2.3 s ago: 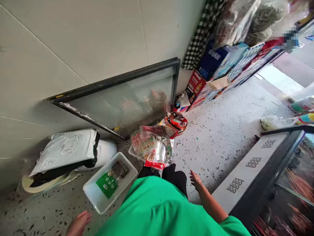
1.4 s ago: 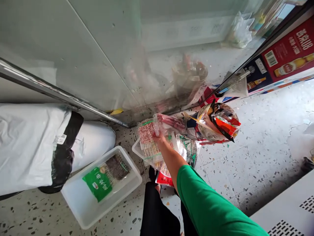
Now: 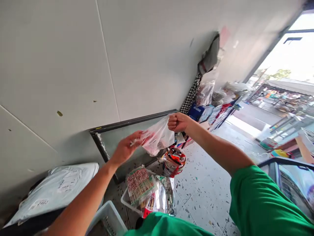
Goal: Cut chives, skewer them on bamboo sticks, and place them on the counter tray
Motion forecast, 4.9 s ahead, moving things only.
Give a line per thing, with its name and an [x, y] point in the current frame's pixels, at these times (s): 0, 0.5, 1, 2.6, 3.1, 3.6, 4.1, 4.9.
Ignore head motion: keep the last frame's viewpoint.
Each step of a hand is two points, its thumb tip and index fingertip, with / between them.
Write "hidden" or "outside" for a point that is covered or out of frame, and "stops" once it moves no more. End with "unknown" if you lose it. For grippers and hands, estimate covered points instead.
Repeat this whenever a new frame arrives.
clear plastic bag of red-handled meat skewers: [158, 138] [192, 160] [249, 215] [249, 121] [276, 125] [304, 129] outside outside
right hand: [168, 120]/[175, 118] outside outside outside/[308, 147] outside outside outside outside

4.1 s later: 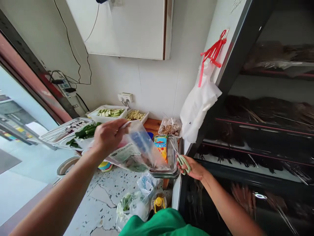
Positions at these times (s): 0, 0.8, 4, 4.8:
clear plastic bag of red-handled meat skewers: [133, 152] [147, 148] [150, 150] [149, 152]
scissors with pale green handles: [181, 159] [172, 141] hidden hidden
small strip of clear plastic: hidden hidden [149, 113] [124, 106]
left hand: [128, 125]/[129, 124] [149, 121]/[151, 124] [146, 108]/[143, 116] [118, 100]/[117, 109]
right hand: [179, 165]/[176, 157] [170, 146]/[173, 142] [167, 122]/[161, 130] [151, 132]/[156, 136]

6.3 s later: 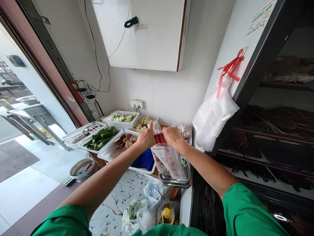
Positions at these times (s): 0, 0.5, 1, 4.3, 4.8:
clear plastic bag of red-handled meat skewers: [168, 157] [166, 160] [165, 166] hidden [164, 166]
left hand: [152, 139]/[150, 121] [151, 142]/[148, 122] [148, 140]/[146, 127] unknown
right hand: [168, 132]/[165, 132] [165, 135]/[164, 138] [162, 137]/[163, 140] unknown

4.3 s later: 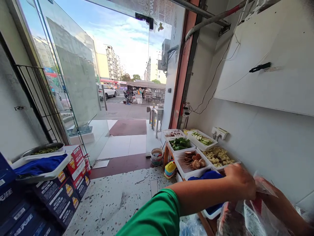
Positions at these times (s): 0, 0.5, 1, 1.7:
clear plastic bag of red-handled meat skewers: hidden [246, 219] [259, 233] [269, 219]

